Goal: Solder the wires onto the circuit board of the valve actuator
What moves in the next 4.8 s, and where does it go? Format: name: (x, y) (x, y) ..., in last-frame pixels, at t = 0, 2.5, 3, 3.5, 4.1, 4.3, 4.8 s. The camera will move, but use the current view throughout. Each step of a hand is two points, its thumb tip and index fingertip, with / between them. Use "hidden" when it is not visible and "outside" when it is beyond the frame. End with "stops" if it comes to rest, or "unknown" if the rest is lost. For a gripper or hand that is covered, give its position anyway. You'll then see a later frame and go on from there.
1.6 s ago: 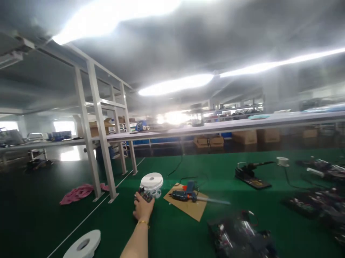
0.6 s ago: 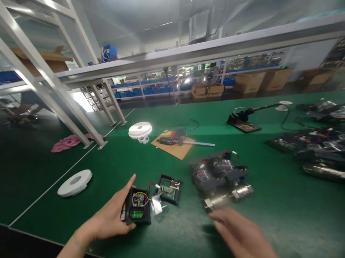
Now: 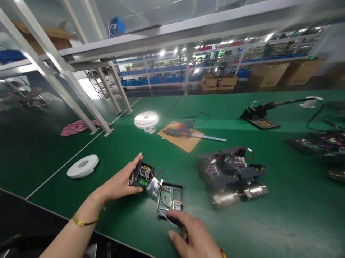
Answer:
black cover with green circuit board: (171, 201) (165, 204) (159, 194) (160, 212) (156, 209) (156, 209) (152, 219)
thin white wire: (168, 219) hidden hidden hidden (158, 232) (157, 241) (150, 215)

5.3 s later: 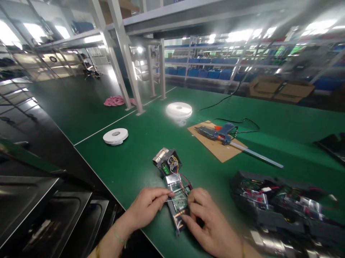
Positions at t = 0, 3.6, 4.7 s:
black soldering iron stand: (333, 149) outside outside
right hand: (185, 212)/(195, 226) outside unknown

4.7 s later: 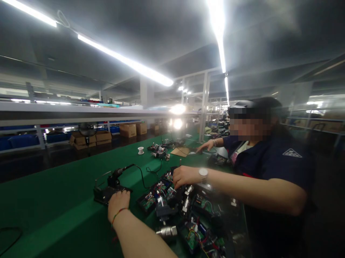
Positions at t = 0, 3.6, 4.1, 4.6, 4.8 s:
soldering iron: (122, 170) (113, 214) hidden hidden hidden
black soldering iron stand: (109, 192) (115, 202) stops
right hand: (176, 188)/(175, 186) (120, 215)/(109, 229) unknown

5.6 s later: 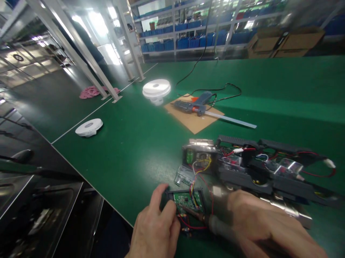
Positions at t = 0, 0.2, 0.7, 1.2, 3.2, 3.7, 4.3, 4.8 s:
soldering iron: (226, 229) (225, 231) (221, 231) (219, 231) hidden hidden (262, 243) (232, 235)
left hand: (167, 213)/(171, 216) (167, 213)/(171, 217) (168, 213)/(173, 218) (168, 212)/(174, 216) (169, 212)/(175, 214) (171, 218)/(174, 215) (161, 218)/(163, 221) (165, 219)/(170, 223)
right hand: (235, 229)/(249, 250) (232, 229)/(249, 251) (227, 230)/(240, 253) (223, 229)/(242, 257) unknown

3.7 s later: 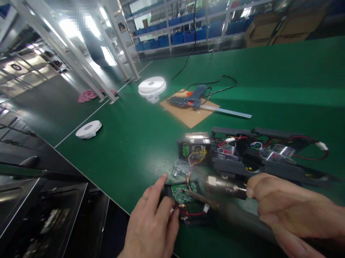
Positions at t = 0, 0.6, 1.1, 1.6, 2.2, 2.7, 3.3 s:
soldering iron: hidden (247, 220) (222, 217) (217, 213) (215, 213) stops
left hand: (169, 208)/(172, 205) (159, 208)/(162, 211) (164, 209)/(169, 213) (165, 207)/(170, 205) stops

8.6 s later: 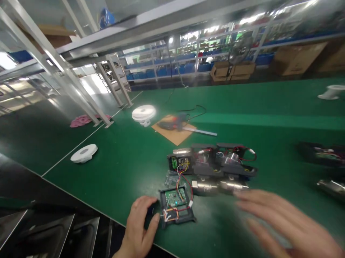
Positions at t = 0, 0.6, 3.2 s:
white foam tape roll: (84, 153) (84, 153) (139, 196)
left hand: (154, 216)/(155, 201) (147, 212)/(151, 202) (150, 209)/(145, 191)
right hand: (238, 232)/(228, 218) (187, 222)/(180, 223) unknown

